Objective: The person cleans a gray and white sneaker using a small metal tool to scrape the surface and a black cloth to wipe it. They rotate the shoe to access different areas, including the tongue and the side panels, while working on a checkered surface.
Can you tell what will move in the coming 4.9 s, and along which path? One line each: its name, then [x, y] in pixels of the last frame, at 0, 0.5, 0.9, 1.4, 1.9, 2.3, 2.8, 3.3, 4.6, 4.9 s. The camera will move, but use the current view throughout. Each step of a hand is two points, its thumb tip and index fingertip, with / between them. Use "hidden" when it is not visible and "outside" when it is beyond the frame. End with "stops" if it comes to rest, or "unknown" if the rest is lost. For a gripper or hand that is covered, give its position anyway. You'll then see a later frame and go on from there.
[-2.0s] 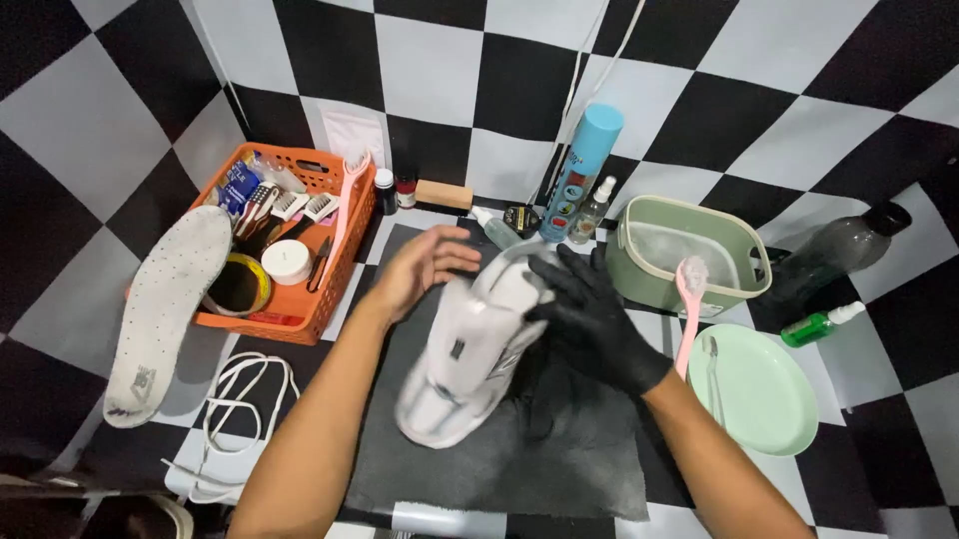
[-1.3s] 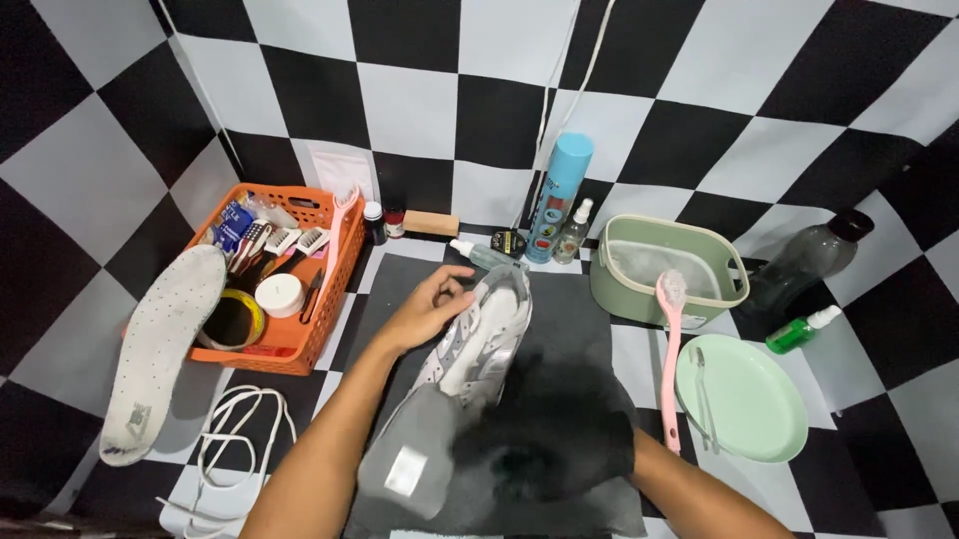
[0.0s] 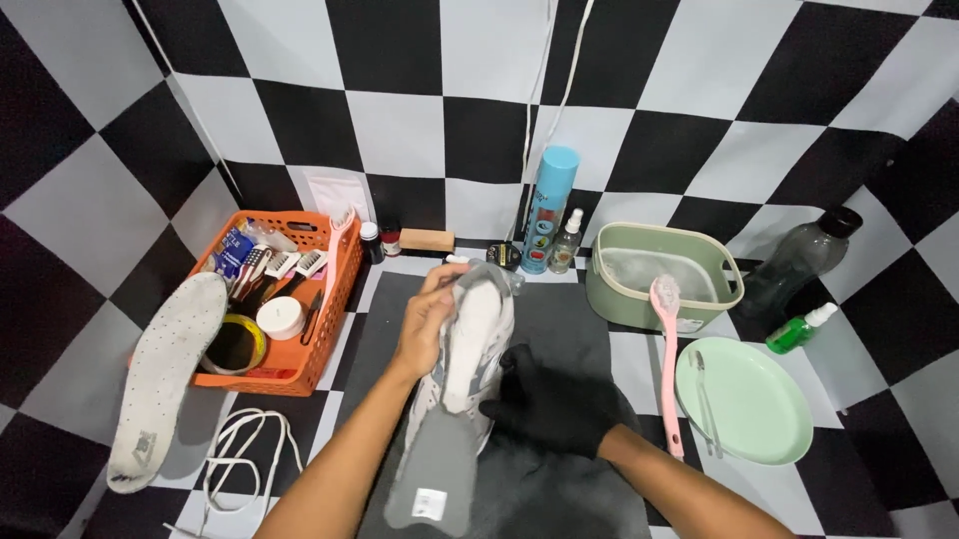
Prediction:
gray and white sneaker: [462, 374] [448, 351] [442, 350] [450, 351] [448, 350] stops
left hand: [453, 296]/[482, 300] [405, 275]/[410, 283] [378, 267]/[399, 259] [386, 262]/[410, 243] [407, 269]/[417, 258] [371, 262]/[381, 233] [397, 262]/[410, 251] [377, 259]/[391, 242] [392, 263]/[412, 249] [360, 259]/[379, 234]
right hand: [481, 403]/[508, 374] [496, 396]/[500, 336] [485, 384]/[499, 329] [495, 354]/[493, 331] [471, 377]/[479, 340] [489, 365]/[488, 335] [476, 375]/[477, 342] [487, 373]/[488, 343] [477, 384]/[476, 348] [484, 377]/[478, 341]

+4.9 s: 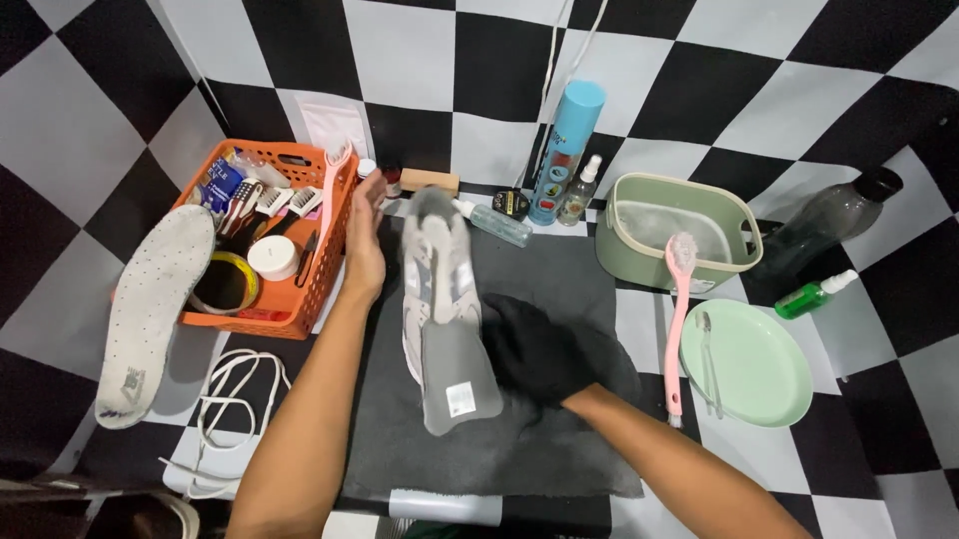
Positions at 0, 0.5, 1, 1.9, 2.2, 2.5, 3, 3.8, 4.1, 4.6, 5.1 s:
left hand: [358, 197]/[378, 171] [393, 205]/[413, 190] [392, 206]/[405, 193] [388, 205]/[401, 192] [380, 198]/[407, 178] [354, 197]/[378, 166] [426, 223]/[409, 194] [410, 254]/[434, 179] [418, 261]/[444, 182] [403, 233]/[408, 175] [412, 212]/[428, 203]
right hand: [485, 329]/[481, 292] [482, 344]/[475, 300] [487, 344]/[480, 304] [484, 347]/[479, 303] [477, 350]/[471, 309] [476, 345]/[473, 303] [483, 354]/[483, 313] [490, 341]/[498, 279] [482, 343]/[490, 275] [488, 345]/[489, 288] [468, 352]/[467, 304]

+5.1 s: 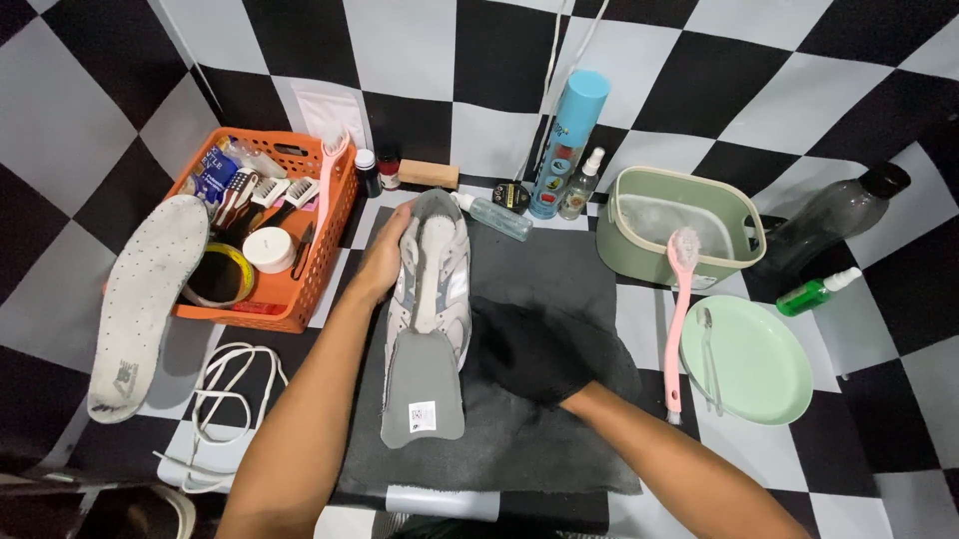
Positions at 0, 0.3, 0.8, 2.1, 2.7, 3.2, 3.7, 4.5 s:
black cloth: [593, 346] [593, 346] [593, 346] [593, 346] [572, 353] [729, 290] [765, 345] [762, 356]
left hand: [410, 203]/[427, 194] [376, 190]/[418, 182] [379, 195]/[402, 178] [381, 194]/[413, 183] [391, 197]/[417, 190] [388, 199]/[418, 193] [383, 201]/[413, 195] [383, 193]/[414, 185]
right hand: [467, 347]/[466, 298] [474, 354]/[473, 302] [471, 352]/[474, 304] [472, 353]/[473, 309] [530, 380]/[536, 305] [765, 305]/[776, 236] [845, 285]/[907, 222] [425, 274]/[425, 252]

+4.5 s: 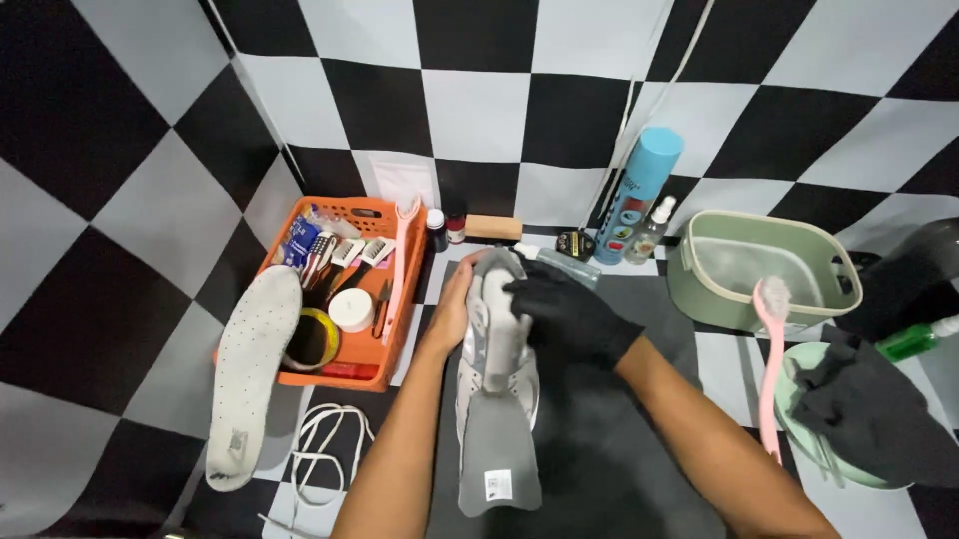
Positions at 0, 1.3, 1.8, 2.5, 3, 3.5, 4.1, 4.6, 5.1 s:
gray and white sneaker: [498, 367] [612, 368] [589, 377] [581, 369] [599, 329] [598, 358] [607, 360] [608, 363] [617, 364]
left hand: [466, 261]/[491, 249] [472, 266]/[496, 260] [442, 254]/[475, 248] [438, 255]/[472, 249] [441, 251]/[473, 246] [438, 253]/[472, 247] [550, 357]/[562, 310] [537, 366]/[557, 313] [525, 389]/[552, 333]
right hand: [508, 338]/[507, 316] [606, 365]/[591, 344] [608, 381]/[597, 354] [600, 379]/[603, 343] [643, 337]/[633, 304] [608, 369]/[591, 339] [595, 352]/[591, 341] [588, 346]/[583, 354] [551, 374]/[542, 363]

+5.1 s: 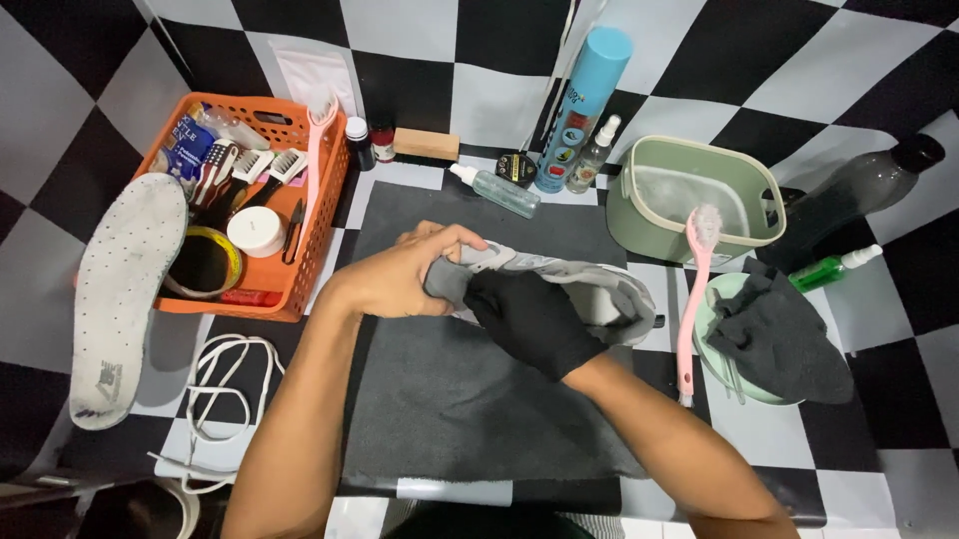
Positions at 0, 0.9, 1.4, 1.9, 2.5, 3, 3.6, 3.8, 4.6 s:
gray and white sneaker: [539, 284] [509, 269] [487, 280] [516, 284] [544, 293] [541, 290] [580, 293] [580, 293] [517, 227]
small metal thread snips: [292, 232] [292, 232] [292, 232] hidden hidden [260, 217] [599, 198] [650, 177] hidden
left hand: [445, 314]/[477, 255] [457, 290]/[465, 243] [453, 240]/[452, 221] [291, 202]/[287, 233] [269, 251]/[269, 246] [261, 243]/[247, 249] [568, 264]/[577, 257] [562, 222]/[575, 186] [499, 189]/[491, 188]
right hand: [475, 300]/[468, 289] [531, 280]/[523, 267] [579, 270]/[570, 248] [604, 274]/[592, 247] [602, 290]/[585, 261] [596, 283]/[579, 257] [587, 200]/[569, 186] [649, 170]/[628, 170] [576, 225]/[573, 198]

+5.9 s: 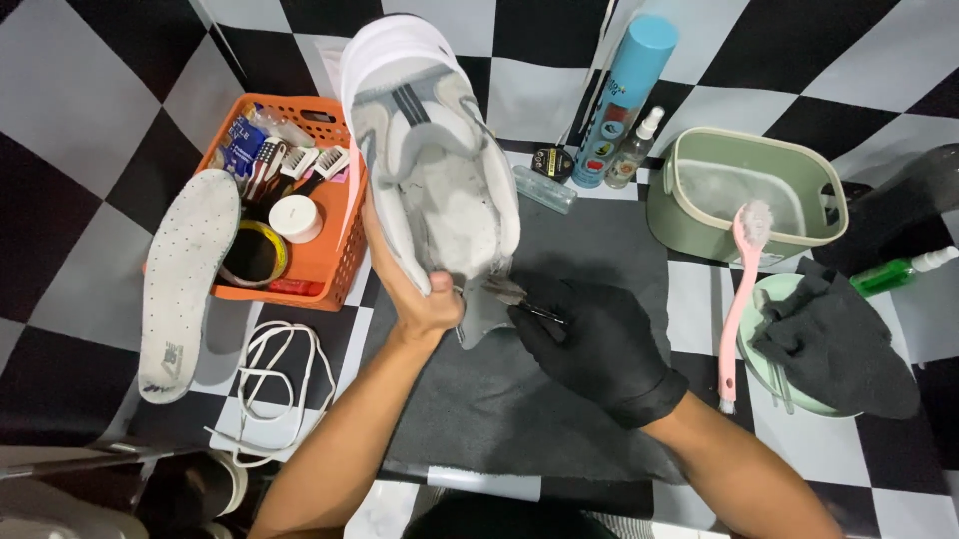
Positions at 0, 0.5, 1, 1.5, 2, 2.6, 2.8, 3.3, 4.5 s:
gray and white sneaker: [432, 180] [432, 177] [439, 184] [435, 180] [430, 186] [443, 198] [451, 199] [454, 202] [435, 216]
small metal thread snips: [527, 302] [523, 302] [519, 295] [517, 295] [546, 291] [592, 241] [592, 241] [590, 242] [576, 261]
left hand: [437, 295]/[371, 183] [434, 294]/[367, 187] [442, 298]/[370, 183] [439, 292]/[366, 181] [420, 281]/[363, 183] [405, 241]/[384, 200] [410, 233]/[389, 188] [413, 234]/[394, 196] [346, 219]/[381, 170]
right hand: [515, 313]/[516, 295] [505, 304]/[500, 292] [499, 296]/[496, 281] [510, 299]/[498, 278] [540, 303]/[524, 274] [586, 252]/[581, 211] [588, 251]/[582, 210] [577, 254]/[584, 209] [569, 271]/[562, 241]

